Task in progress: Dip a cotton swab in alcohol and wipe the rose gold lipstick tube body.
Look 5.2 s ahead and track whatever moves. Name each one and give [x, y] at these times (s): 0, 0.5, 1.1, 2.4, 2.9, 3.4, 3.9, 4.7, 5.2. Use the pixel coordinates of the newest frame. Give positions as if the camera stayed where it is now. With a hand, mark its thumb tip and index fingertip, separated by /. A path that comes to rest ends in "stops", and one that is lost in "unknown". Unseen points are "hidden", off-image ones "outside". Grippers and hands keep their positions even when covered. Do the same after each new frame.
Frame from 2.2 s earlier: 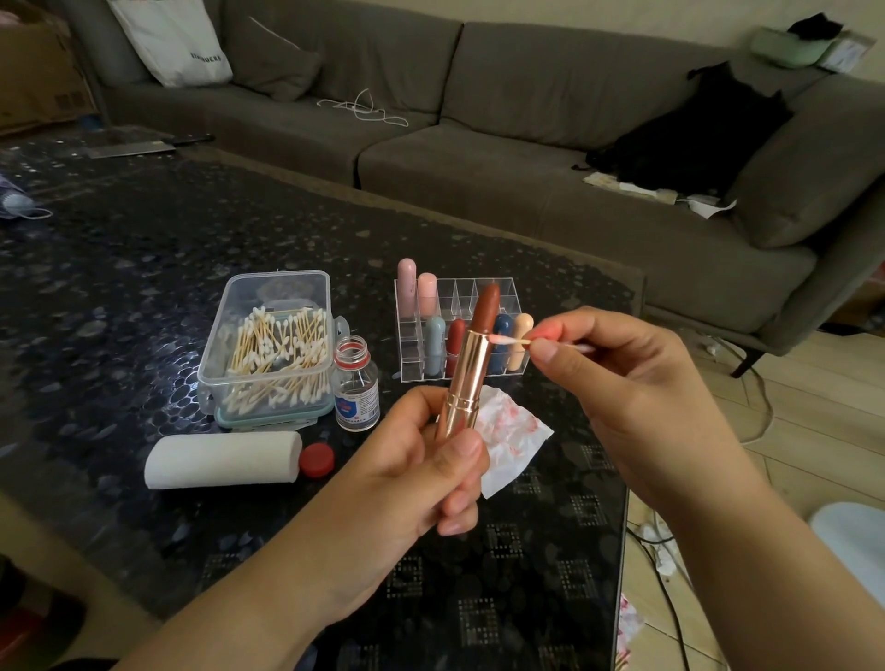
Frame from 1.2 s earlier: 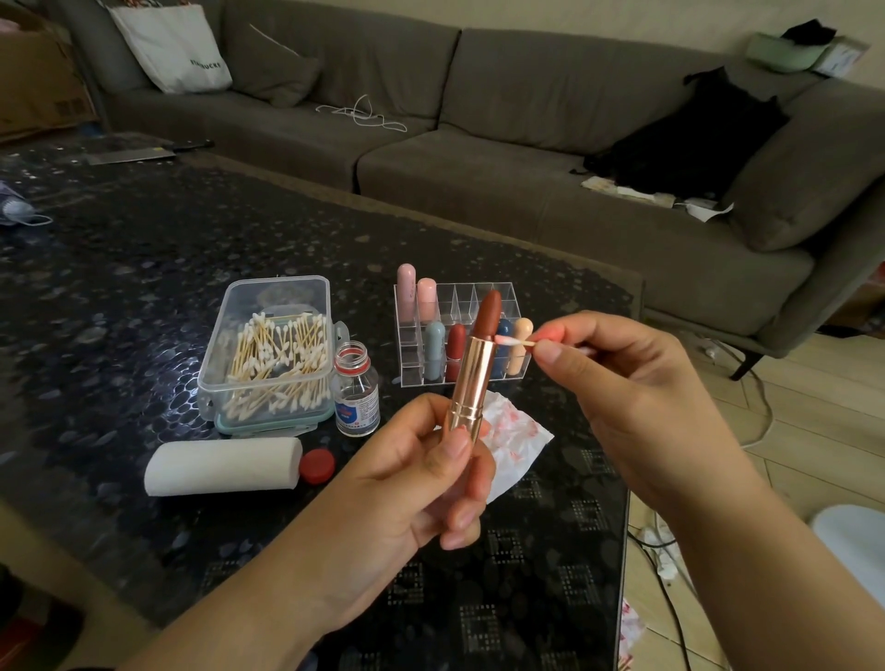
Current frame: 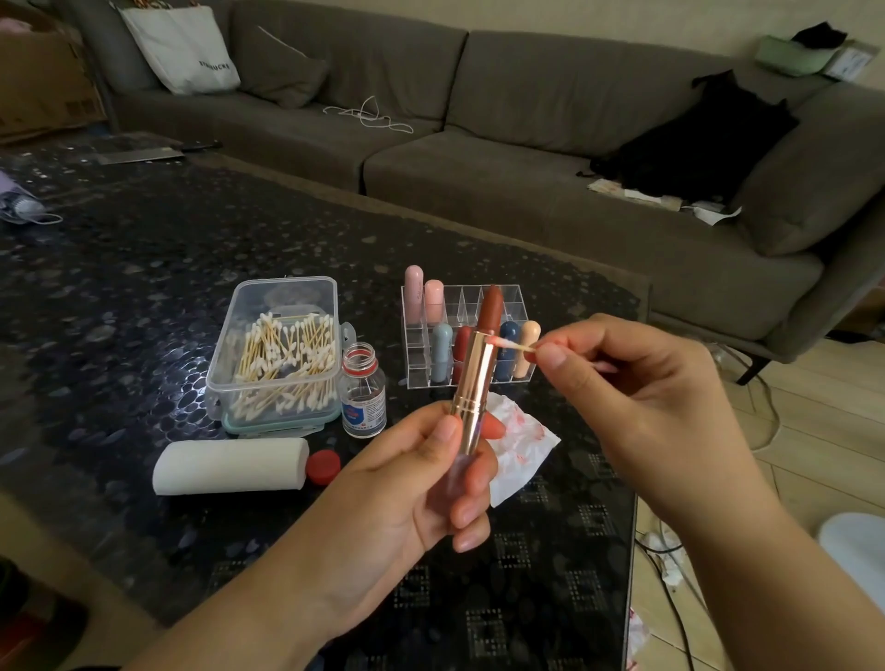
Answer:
rose gold lipstick tube: [474, 389] [466, 386] stops
pink-stained cotton swab: [542, 351] [502, 399] [515, 378] [501, 401] [501, 400] [502, 391] [502, 395] [506, 399] [525, 352]
left hand: [466, 428]/[516, 440] [462, 423]/[505, 438] [464, 397]/[503, 431] [470, 433]/[489, 421] [470, 433]/[479, 436] [475, 422]/[473, 430] [447, 419]/[489, 413] [452, 408]/[488, 424] [454, 424]/[486, 437]
right hand: [540, 357]/[519, 366] [494, 399]/[490, 421] [499, 381]/[494, 397] [482, 403]/[485, 430] [481, 399]/[489, 423] [480, 389]/[487, 414] [481, 399]/[489, 422] [488, 400]/[489, 425] [511, 355]/[503, 376]

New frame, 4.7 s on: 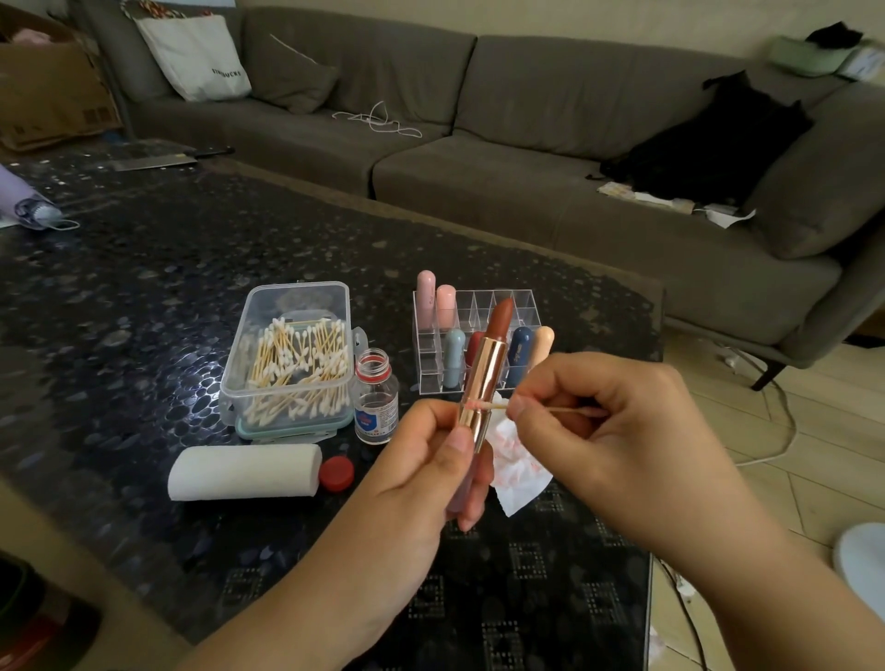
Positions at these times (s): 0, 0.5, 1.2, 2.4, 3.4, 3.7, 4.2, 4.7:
rose gold lipstick tube: [478, 397] [480, 397] [477, 394] [467, 386] [469, 387] [471, 387] [468, 387] [459, 385]
pink-stained cotton swab: [526, 408] [545, 361] [541, 358] [532, 358] [517, 372] [509, 394] [505, 395] [515, 374]
left hand: [471, 417]/[507, 434] [473, 434]/[505, 447] [472, 426]/[495, 432] [450, 428]/[479, 417] [465, 423]/[492, 435] [464, 441]/[483, 416] [473, 434]/[486, 427] [463, 417]/[471, 428]
right hand: [507, 410]/[509, 435] [530, 363]/[522, 385] [527, 357]/[519, 389] [520, 360]/[512, 388] [501, 373]/[495, 400] [493, 393]/[493, 424] [489, 393]/[487, 422] [501, 376]/[498, 408]

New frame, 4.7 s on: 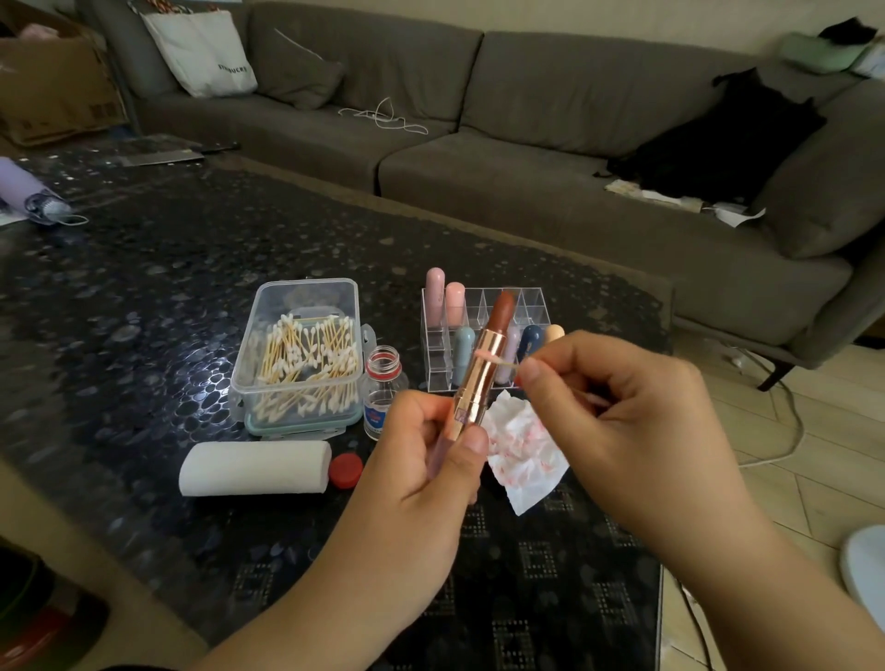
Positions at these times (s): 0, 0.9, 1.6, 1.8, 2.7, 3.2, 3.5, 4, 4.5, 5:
pink-stained cotton swab: [531, 372] [537, 368] [547, 353] [525, 381] [520, 382] [508, 393] [534, 351] [510, 394] [536, 351] [538, 354]
left hand: [479, 415]/[486, 426] [465, 410]/[484, 414] [474, 429]/[471, 407] [466, 416]/[479, 412] [471, 427]/[492, 412] [468, 432]/[482, 405] [473, 413]/[481, 414] [472, 409]/[475, 404] [499, 430]/[483, 411] [462, 402]/[476, 381]
right hand: [517, 374]/[514, 406] [520, 370]/[520, 398] [529, 352]/[524, 383] [510, 382]/[511, 413] [502, 373]/[505, 409] [494, 386]/[495, 421] [525, 343]/[512, 384] [492, 386]/[498, 429] [526, 343]/[513, 378] [531, 352]/[518, 385]

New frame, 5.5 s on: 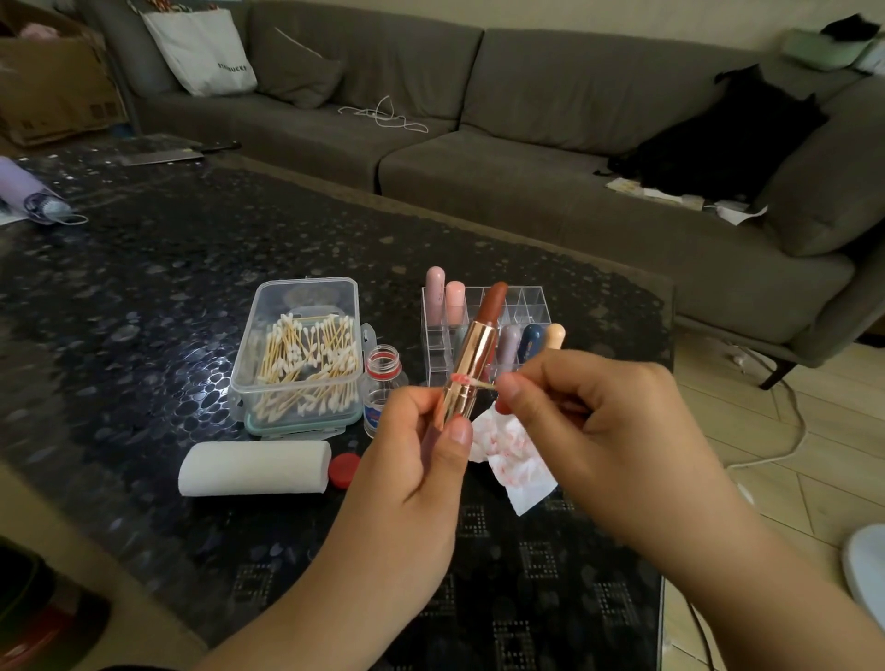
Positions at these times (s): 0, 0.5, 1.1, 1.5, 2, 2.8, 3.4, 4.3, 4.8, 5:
rose gold lipstick tube: [466, 375] [466, 375] [474, 378] [471, 372] [469, 373] [485, 376] [481, 370] [467, 363] [470, 369] [472, 369]
pink-stained cotton swab: [509, 390] [503, 390] [508, 393] [534, 387] [537, 389] [526, 386] [547, 383] [537, 389] [522, 387] [524, 389]
left hand: [461, 404]/[482, 416] [474, 428]/[479, 411] [467, 409]/[487, 404] [472, 413]/[502, 422] [486, 424]/[503, 407] [479, 420]/[532, 418] [494, 429]/[493, 428] [459, 403]/[513, 413] [473, 412]/[510, 411] [478, 414]/[506, 413]
right hand: [496, 382]/[500, 420] [483, 381]/[490, 423] [501, 388]/[490, 423] [536, 387]/[513, 383] [528, 386]/[521, 402] [505, 375]/[506, 389] [530, 367]/[530, 400] [524, 375]/[521, 397] [506, 374]/[507, 403] [513, 371]/[512, 417]

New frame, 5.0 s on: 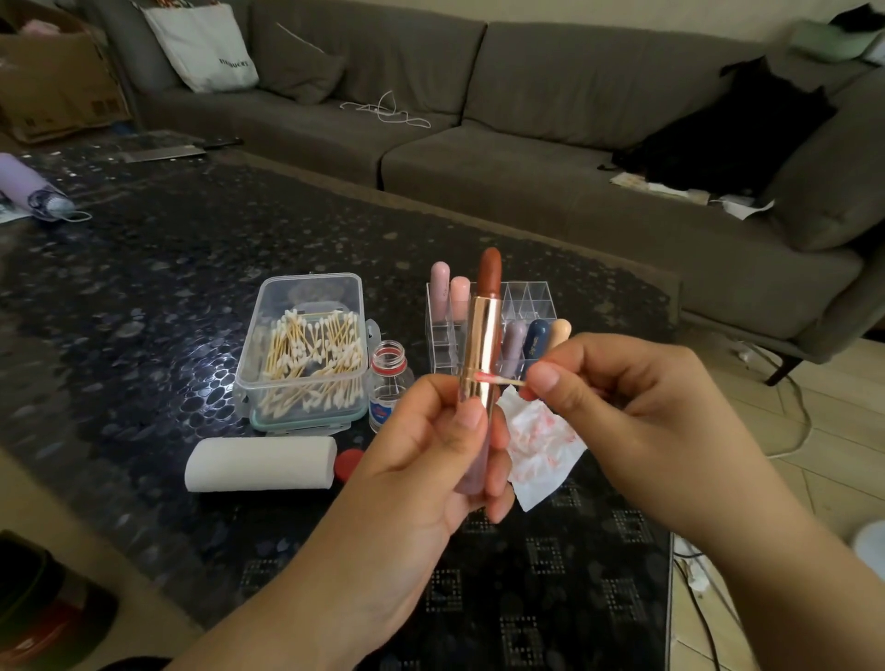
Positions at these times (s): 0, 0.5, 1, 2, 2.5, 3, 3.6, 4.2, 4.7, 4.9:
rose gold lipstick tube: [481, 364] [467, 355] [480, 366] [481, 364] [473, 367] [468, 361] [484, 360] [464, 359] [478, 369] [479, 368]
pink-stained cotton swab: [534, 385] [532, 377] [523, 381] [540, 372] [522, 390] [530, 375] [529, 376] [517, 382] [533, 377] [519, 398]
left hand: [487, 410]/[516, 409] [477, 402]/[498, 402] [493, 414]/[502, 400] [459, 397]/[514, 390] [455, 396]/[515, 407] [469, 399]/[515, 407] [490, 396]/[493, 381] [475, 404]/[492, 386] [501, 396]/[496, 385] [510, 407]/[496, 394]
right hand: [523, 366]/[521, 413] [525, 372]/[520, 402] [519, 380]/[511, 391] [528, 372]/[524, 389] [516, 391]/[517, 411] [520, 377]/[524, 397] [514, 375]/[516, 397] [504, 381]/[513, 406] [517, 375]/[524, 400] [503, 392]/[513, 416]

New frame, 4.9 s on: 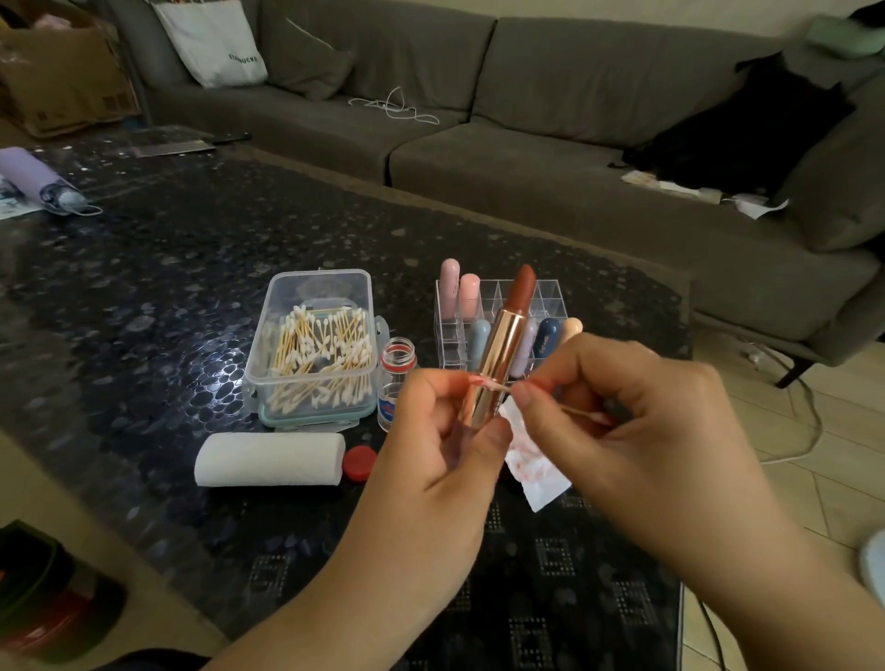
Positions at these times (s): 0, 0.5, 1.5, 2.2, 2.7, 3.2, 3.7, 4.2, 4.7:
rose gold lipstick tube: [492, 367] [496, 368] [479, 403] [473, 419] [492, 469] [580, 508] [593, 514] [460, 381] [469, 408]
pink-stained cotton swab: [534, 397] [557, 355] [586, 419] [564, 441] [567, 458] [633, 409] [638, 403] [613, 405] [566, 408]
left hand: [525, 407]/[510, 393] [507, 419]/[523, 396] [489, 429]/[497, 420] [483, 441]/[482, 414] [446, 497]/[436, 438] [491, 523]/[501, 466] [558, 510]/[596, 497] [468, 390]/[482, 383] [475, 417]/[482, 403]
right hand: [518, 391]/[527, 416] [547, 354]/[547, 375] [588, 414]/[573, 422] [561, 436]/[557, 446] [559, 452]/[554, 460] [626, 410]/[622, 416] [636, 408]/[630, 412] [607, 407]/[603, 416] [567, 412]/[563, 418]

